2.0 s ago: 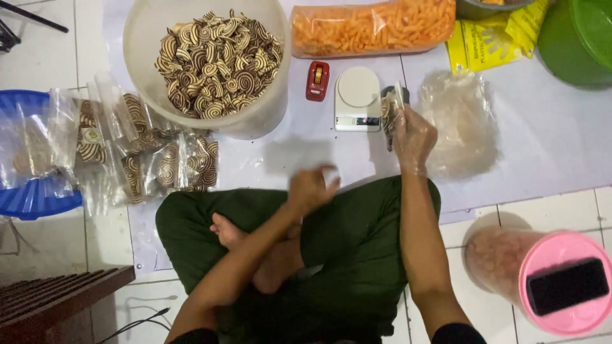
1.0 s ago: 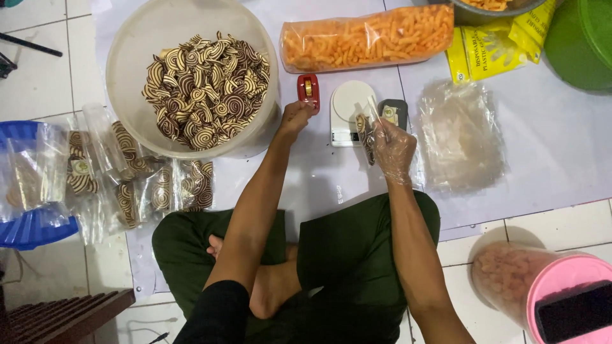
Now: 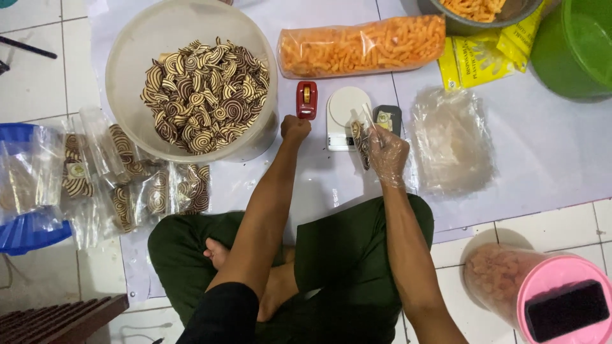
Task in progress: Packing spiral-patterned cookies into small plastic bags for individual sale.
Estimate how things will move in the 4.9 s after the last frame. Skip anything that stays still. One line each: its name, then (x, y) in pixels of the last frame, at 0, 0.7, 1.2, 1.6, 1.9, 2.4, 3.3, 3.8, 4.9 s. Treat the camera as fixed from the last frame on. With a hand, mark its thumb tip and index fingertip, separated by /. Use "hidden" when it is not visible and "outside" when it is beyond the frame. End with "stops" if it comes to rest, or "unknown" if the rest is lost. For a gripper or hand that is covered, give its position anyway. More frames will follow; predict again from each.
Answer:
clear plastic bag of spiral cookies: (361, 138) (351, 188) (341, 257) (329, 301) outside outside outside (91, 138) (118, 145)
left hand: (303, 124)/(302, 125) (328, 181)/(333, 169) (333, 251)/(320, 228) (313, 298)/(287, 277) outside outside outside (77, 140)/(85, 142) (172, 202)/(161, 213)
right hand: (372, 129)/(372, 125) (350, 184)/(350, 178) (334, 267)/(332, 262) (322, 320)/(318, 307) outside/(324, 341) outside (412, 237)/(411, 226) (360, 197)/(357, 188) (473, 171)/(495, 158)

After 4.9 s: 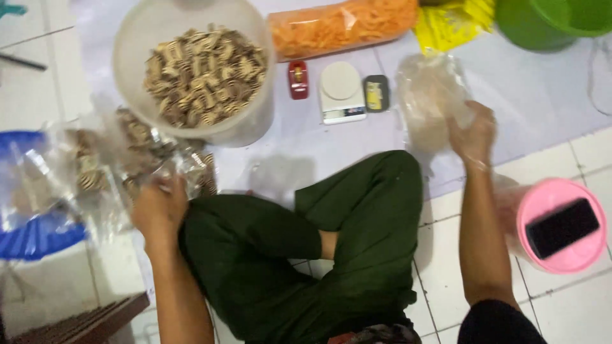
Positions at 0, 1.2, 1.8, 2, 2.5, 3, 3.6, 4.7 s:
small clear plastic bag: (449, 100) (413, 147) (299, 186) (298, 193) (295, 200) (298, 199) (280, 221) (245, 208)
left hand: (180, 178)/(169, 191) (315, 192)/(294, 163) (273, 162)/(276, 166) (253, 165)/(270, 167) (337, 235)/(311, 206) (280, 214)/(285, 206) (277, 223)/(281, 222) (234, 214)/(231, 211)
right hand: (451, 119)/(467, 103) (459, 150)/(433, 156) (355, 196)/(338, 169) (344, 184)/(339, 180) (320, 185)/(330, 195) (306, 233)/(327, 159) (306, 226)/(305, 217) (240, 40)/(234, 41)

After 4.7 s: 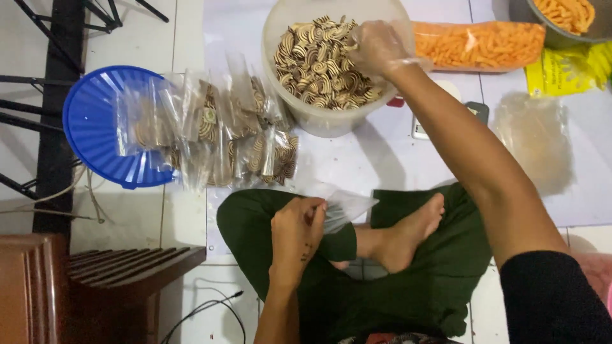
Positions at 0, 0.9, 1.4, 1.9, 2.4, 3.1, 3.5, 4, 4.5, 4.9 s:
small clear plastic bag: (335, 205) (315, 156) (342, 171) (334, 173) (329, 157) (327, 148) (344, 168) (339, 182) (330, 166) (322, 155)
brown spiral cookie: hidden hidden (339, 154) hidden hidden hidden hidden (335, 180) (326, 164) (320, 156)
brown spiral cookie: hidden hidden hidden hidden hidden (325, 82) (346, 158) (324, 186) (312, 172) (308, 165)
left hand: (324, 209)/(320, 205) (306, 164)/(304, 165) (320, 164)/(322, 162) (318, 159)/(320, 155) (313, 159)/(311, 154) (307, 157)/(306, 152) (319, 165)/(322, 161) (319, 175)/(317, 170) (307, 160)/(305, 157) (300, 152)/(299, 146)
right hand: (358, 53)/(351, 52) (379, 49)/(377, 49) (357, 150)/(365, 149) (338, 162)/(351, 153) (306, 42)/(314, 47) (333, 85)/(334, 76) (359, 159)/(358, 153) (358, 62)/(347, 59) (348, 75)/(342, 73) (338, 103)/(340, 98)

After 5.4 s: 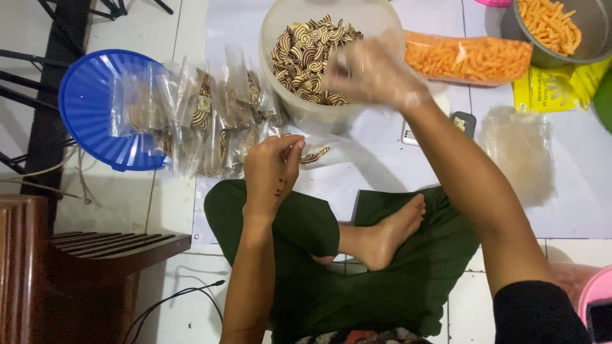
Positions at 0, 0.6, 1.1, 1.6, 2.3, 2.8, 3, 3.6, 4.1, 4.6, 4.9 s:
small clear plastic bag: (323, 153) (318, 152) (322, 153) (323, 156) (322, 154) (330, 145) (341, 154) (340, 175) (339, 153) (317, 169) (304, 170)
brown spiral cookie: (321, 152) (321, 148) (324, 149) (322, 152) (322, 151) (333, 150) (342, 166) (356, 206) hidden hidden hidden
brown spiral cookie: (310, 158) (305, 154) (307, 156) (306, 159) (305, 159) (319, 154) (328, 166) hidden hidden hidden hidden
dark spiral cookie: hidden hidden hidden hidden hidden (340, 132) (341, 152) (314, 195) (321, 164) (304, 176) (300, 171)
left hand: (301, 146)/(301, 139) (298, 145)/(296, 137) (298, 143)/(296, 137) (298, 146)/(297, 139) (296, 144)/(293, 138) (308, 136)/(311, 131) (319, 138)/(322, 133) (268, 153)/(285, 132) (313, 167)/(323, 153) (282, 160)/(293, 153) (281, 158)/(294, 155)
right hand: (331, 84)/(334, 80) (327, 66)/(328, 68) (339, 45)/(345, 48) (333, 78)/(327, 68) (338, 84)/(335, 63) (354, 140)/(353, 130) (342, 163)/(342, 148) (341, 157)/(336, 146) (391, 120)/(364, 121) (365, 171)/(336, 166) (352, 84)/(340, 82)

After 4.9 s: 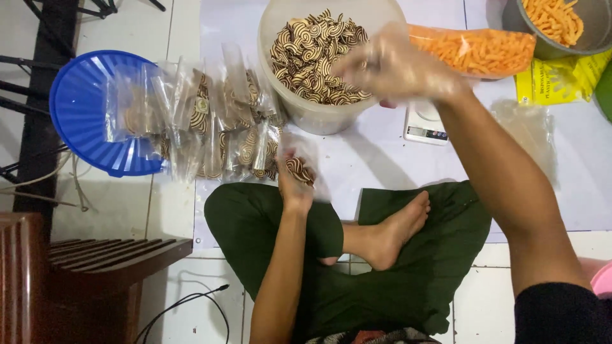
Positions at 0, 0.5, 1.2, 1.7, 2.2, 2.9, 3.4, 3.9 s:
small clear plastic bag: (302, 167) (298, 175) (310, 164) (314, 153) (308, 163) (296, 161) (308, 151) (359, 152)
pale round spiral cookie: hidden hidden hidden hidden hidden (309, 45) (328, 65) (349, 153)
left hand: (278, 155)/(291, 152) (264, 161)/(281, 159) (272, 157)/(295, 155) (287, 146)/(300, 142) (286, 158)/(292, 144) (273, 157)/(280, 146) (277, 147)/(282, 137) (326, 170)/(334, 144)
right hand: (351, 79)/(338, 77) (369, 37)/(370, 38) (350, 32)/(351, 21) (325, 152)/(333, 142) (319, 27)/(311, 14) (314, 33)/(311, 31) (342, 56)/(345, 54) (369, 135)/(349, 113)

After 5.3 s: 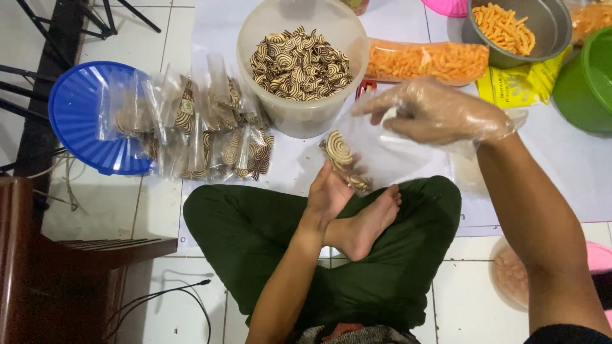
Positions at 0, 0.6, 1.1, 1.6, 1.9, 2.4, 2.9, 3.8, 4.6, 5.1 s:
small clear plastic bag: (361, 153) (281, 167) (283, 164) (285, 162) (295, 156) (340, 124) (385, 120) (395, 115) (396, 116) (411, 134)
pale round spiral cookie: (338, 147) (265, 174) (266, 172) (267, 170) (278, 163) (318, 136) (364, 131) (388, 111) (389, 112) (394, 143)
left hand: (328, 164)/(350, 151) (250, 172)/(261, 165) (249, 168)/(260, 162) (251, 168)/(261, 165) (264, 163)/(277, 157) (305, 142)/(316, 130) (345, 149)/(352, 143) (322, 166)/(325, 164) (349, 173)/(352, 170) (367, 179)/(340, 133)
right hand: (399, 126)/(359, 110) (312, 100)/(310, 95) (308, 114)/(309, 108) (335, 94)/(343, 101) (301, 87)/(301, 80) (345, 111)/(355, 48) (413, 96)/(409, 88) (399, 136)/(400, 135) (406, 148)/(407, 125) (430, 111)/(426, 106)

